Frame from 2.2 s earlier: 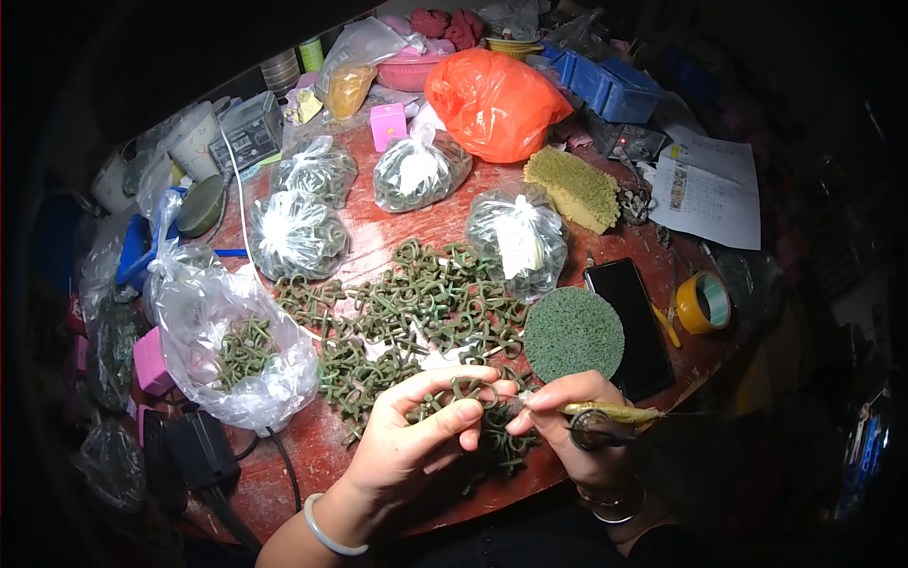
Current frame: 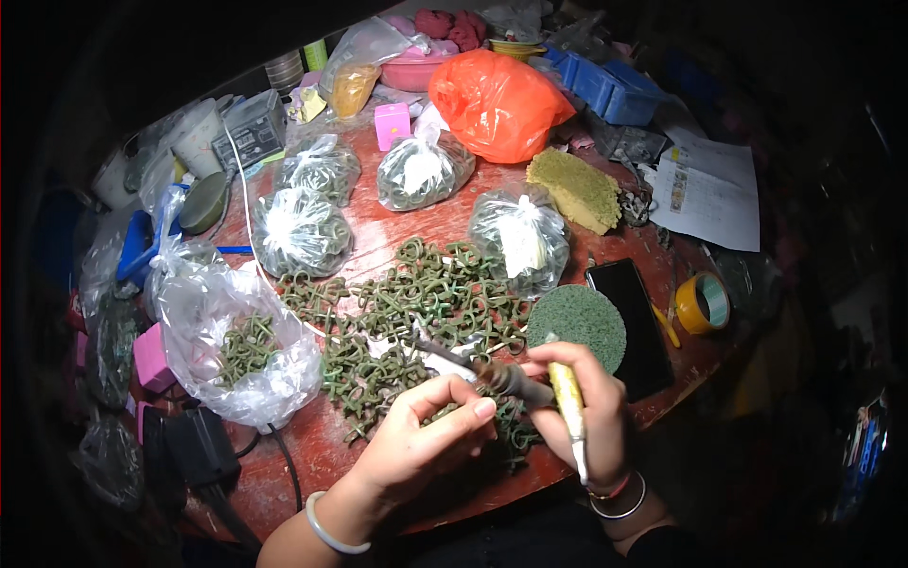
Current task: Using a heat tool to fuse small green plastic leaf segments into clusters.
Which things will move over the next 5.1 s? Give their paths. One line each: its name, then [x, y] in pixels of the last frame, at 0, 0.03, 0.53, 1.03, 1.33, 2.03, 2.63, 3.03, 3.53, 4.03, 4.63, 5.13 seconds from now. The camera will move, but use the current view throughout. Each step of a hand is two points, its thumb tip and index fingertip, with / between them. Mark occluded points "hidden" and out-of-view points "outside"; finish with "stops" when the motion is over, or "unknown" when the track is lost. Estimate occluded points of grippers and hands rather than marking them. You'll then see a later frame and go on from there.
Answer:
soldering iron: [499, 376] [508, 374] [629, 399] [591, 451] [596, 452] [600, 417] [606, 411] [608, 415] [638, 429] [629, 405] [601, 413] [633, 370]
yellow-handled carving tool: [569, 403] [576, 401] [625, 402] [598, 421] [602, 423] [601, 400] [602, 398] [616, 400] [625, 405] [615, 391] [606, 385] [603, 378]
handful of green ring pieces: hidden hidden [450, 418] [451, 419] [452, 419] [453, 426] [456, 425] [461, 431] [461, 428] [450, 446] stops
left hand: [489, 414]/[485, 415] [491, 410]/[489, 409] [504, 430]/[507, 386] [496, 424]/[500, 382] [500, 428]/[503, 382] [502, 431]/[511, 394] [503, 438]/[509, 393] [507, 431]/[516, 397] [503, 432]/[519, 399] [474, 400]/[505, 392] [474, 410]/[507, 412] [476, 406]/[510, 403]
right hand: [533, 399]/[538, 359] [531, 398]/[541, 358] [554, 401]/[568, 367] [531, 427]/[544, 405] [536, 426]/[548, 407] [539, 415]/[548, 393] [542, 416]/[553, 398] [549, 408]/[564, 391] [559, 422]/[572, 405] [558, 402]/[572, 382] [542, 419]/[549, 400] [559, 398]/[565, 384]

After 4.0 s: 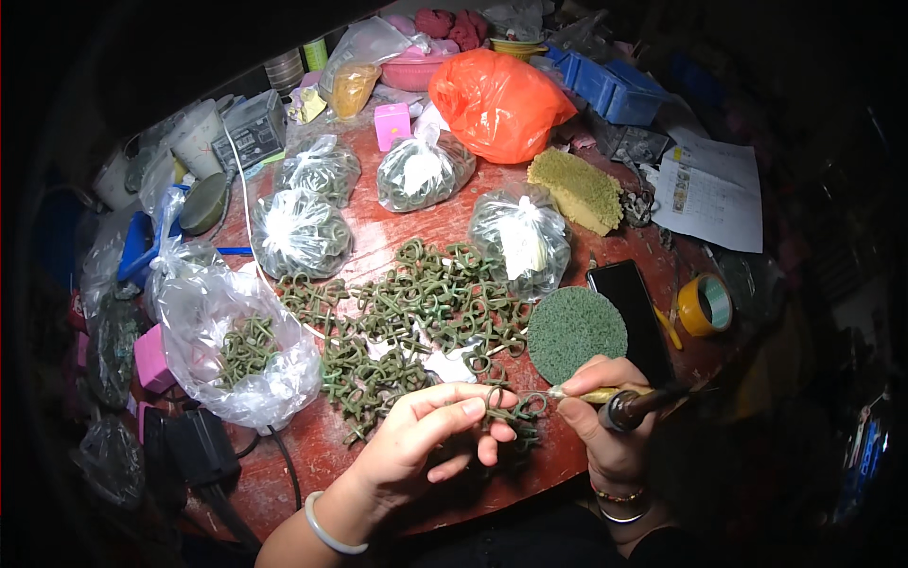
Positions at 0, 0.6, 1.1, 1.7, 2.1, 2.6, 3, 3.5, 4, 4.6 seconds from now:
soldering iron: [630, 409] [602, 417] [635, 374] [630, 383] [624, 362] [609, 386] [604, 391] [612, 395] [625, 393] [607, 407]
yellow-handled carving tool: [616, 395] [607, 389] [604, 381] [605, 378] [587, 373] [593, 380] [593, 384] [598, 386] [596, 393] [590, 397]
olive green ring piece: [501, 405] [500, 418] [499, 410] [497, 415] [503, 422] [492, 418] [491, 417] [492, 413] stops
left hand: [474, 403]/[506, 395] [473, 413]/[507, 415] [476, 409]/[510, 406] [476, 407]/[509, 410] [488, 418]/[515, 414] [465, 409]/[508, 416] [465, 410]/[506, 416] [465, 409]/[498, 404] [452, 408]/[483, 400] [454, 404]/[486, 401]
right hand: [558, 405]/[573, 386] [542, 423]/[549, 404] [560, 402]/[566, 387] [559, 394]/[570, 378] [553, 385]/[554, 387] [540, 403]/[546, 389] [539, 407]/[544, 390] [542, 410]/[551, 387] [543, 424]/[551, 393] [538, 418]/[549, 398]

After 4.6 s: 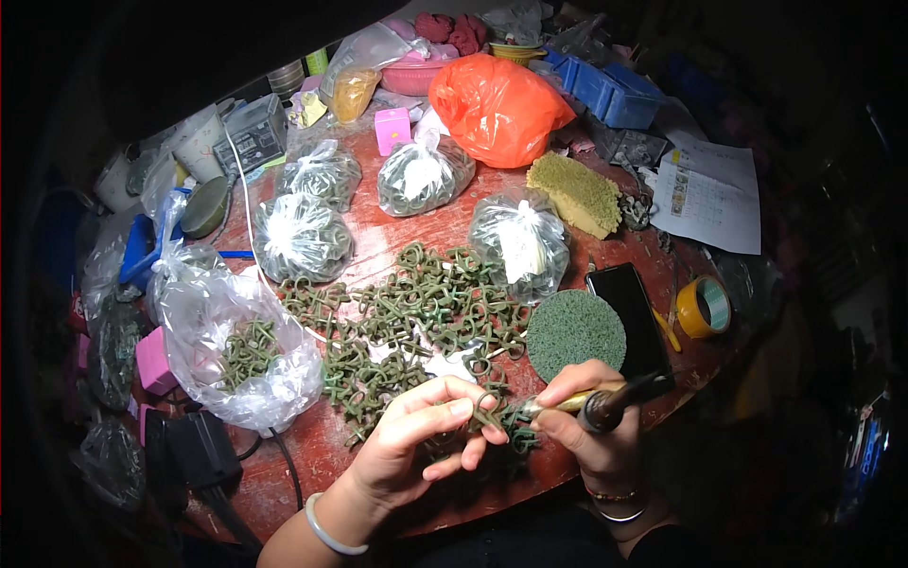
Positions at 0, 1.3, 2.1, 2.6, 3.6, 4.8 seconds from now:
soldering iron: [606, 409] [627, 387] [622, 400] [622, 401] [607, 425] [593, 443]
yellow-handled carving tool: [589, 399] [603, 383] [600, 395] [602, 394] [606, 405] [606, 417]
handful of green ring pieces: [441, 443] [443, 423] [438, 415] [444, 419] stops
left hand: [455, 406]/[486, 403] [481, 419]/[501, 391] [469, 417]/[482, 388] [478, 428]/[496, 406] [480, 425]/[497, 396] [490, 426]/[497, 395]

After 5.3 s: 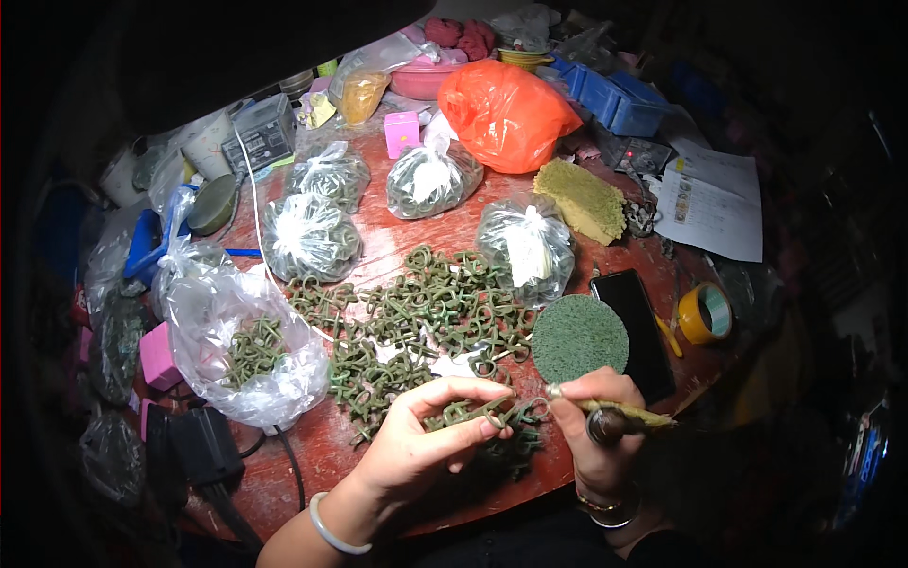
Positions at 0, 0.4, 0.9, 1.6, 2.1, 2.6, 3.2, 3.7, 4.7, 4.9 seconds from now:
soldering iron: [606, 425] [588, 440] [607, 419] [570, 429] [571, 379] [605, 434] [603, 400] [522, 409] [553, 390] [576, 380]
yellow-handled carving tool: [616, 410] [595, 416] [601, 403] [591, 416] [595, 391] [605, 414] [621, 405] [587, 425] [599, 405] [608, 405]
olive green ring piece: [497, 410] [493, 412] [497, 412] [504, 410] [515, 410] [497, 395] [478, 410] hidden hidden hidden
left hand: [491, 427]/[500, 394] [485, 436]/[502, 394] [490, 433]/[505, 394] [499, 434]/[504, 394] [504, 432]/[510, 400] [485, 413]/[491, 393] [468, 422]/[480, 385] [501, 446]/[504, 463] [498, 430]/[499, 386] [495, 415]/[493, 376]
right hand: [549, 406]/[568, 390] [528, 425]/[543, 405] [543, 411]/[562, 396] [531, 417]/[543, 390] [534, 399]/[540, 378] [550, 413]/[556, 392] [561, 385]/[566, 365] [557, 414]/[563, 394] [542, 398]/[569, 374] [546, 394]/[570, 369]

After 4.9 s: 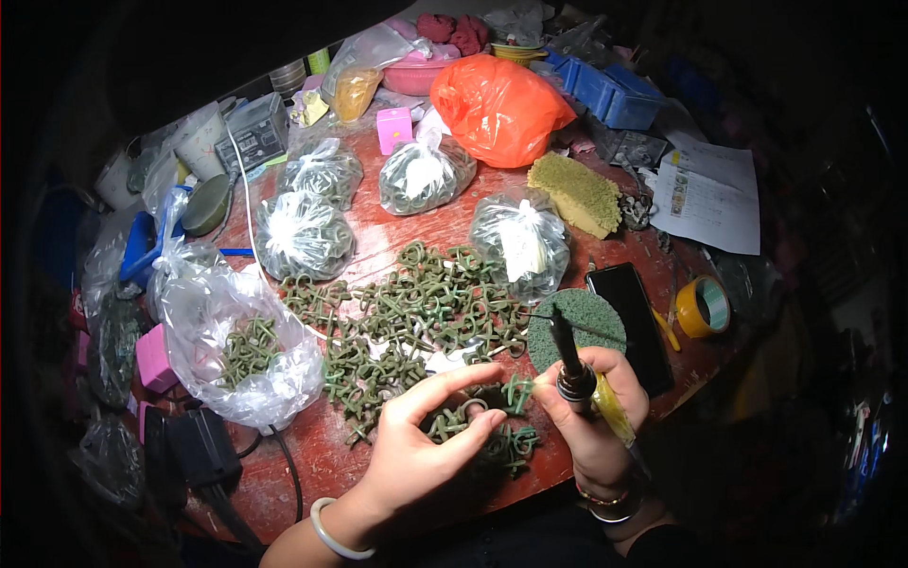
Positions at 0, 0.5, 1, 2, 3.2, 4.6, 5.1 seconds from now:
soldering iron: [575, 376] [651, 416] [615, 440] [559, 436] [610, 439] [593, 449] [595, 438]
yellow-handled carving tool: [607, 402] [605, 412] [606, 419] [589, 411] [602, 410] stops
brighter green ring piece: [518, 393] [501, 407] [506, 406] [499, 414] [497, 407] [486, 399] [492, 405]
left hand: [493, 412]/[491, 372] [482, 412]/[484, 395] [486, 415]/[486, 399] [496, 429]/[504, 392] [498, 438]/[495, 388] [490, 425]/[494, 372] [495, 433]/[501, 380]
right hand: [544, 391]/[568, 365] [577, 431]/[562, 401] [534, 438]/[535, 412] [526, 415]/[527, 393] [541, 429]/[537, 415] [523, 430]/[528, 406] [528, 411]/[538, 394]

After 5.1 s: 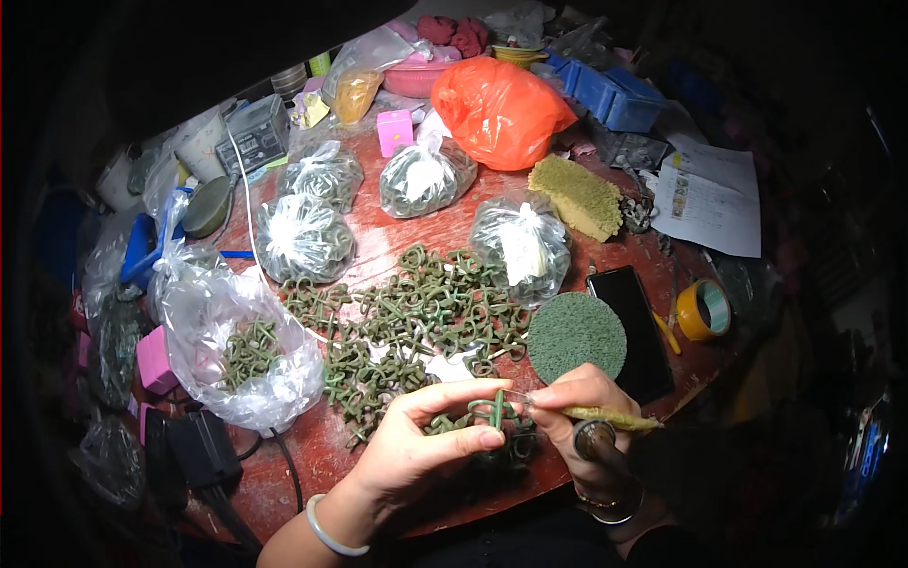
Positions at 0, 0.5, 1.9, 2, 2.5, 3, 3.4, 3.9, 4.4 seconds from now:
soldering iron: [596, 442] [608, 433] [602, 417] [600, 417] [599, 404] [574, 381] [579, 381] [629, 429] [648, 440]
yellow-handled carving tool: [597, 415] [604, 409] [623, 379] [616, 379] [597, 375] [595, 385] [591, 386] [627, 410] [623, 418]
brighter green ring piece: [492, 409] [501, 409] [515, 427] [519, 434] [520, 443] [526, 433] [516, 434] [507, 417] [508, 418]
handful of green ring pieces: [444, 425] [447, 426] [460, 446] [465, 450] [468, 457] [456, 437] stops
left hand: [495, 436]/[501, 384] [502, 438]/[503, 388] [505, 439]/[519, 401] [507, 448]/[523, 412] [509, 458]/[524, 428] [508, 447]/[520, 410] [509, 457]/[528, 421] [504, 440]/[509, 401] [501, 443]/[512, 404]
right hand: [529, 415]/[539, 398] [542, 421]/[557, 397] [546, 399]/[561, 388] [541, 407]/[556, 395] [535, 411]/[545, 401] [526, 417]/[541, 384] [532, 421]/[541, 384] [560, 410]/[565, 397] [562, 431]/[563, 419]

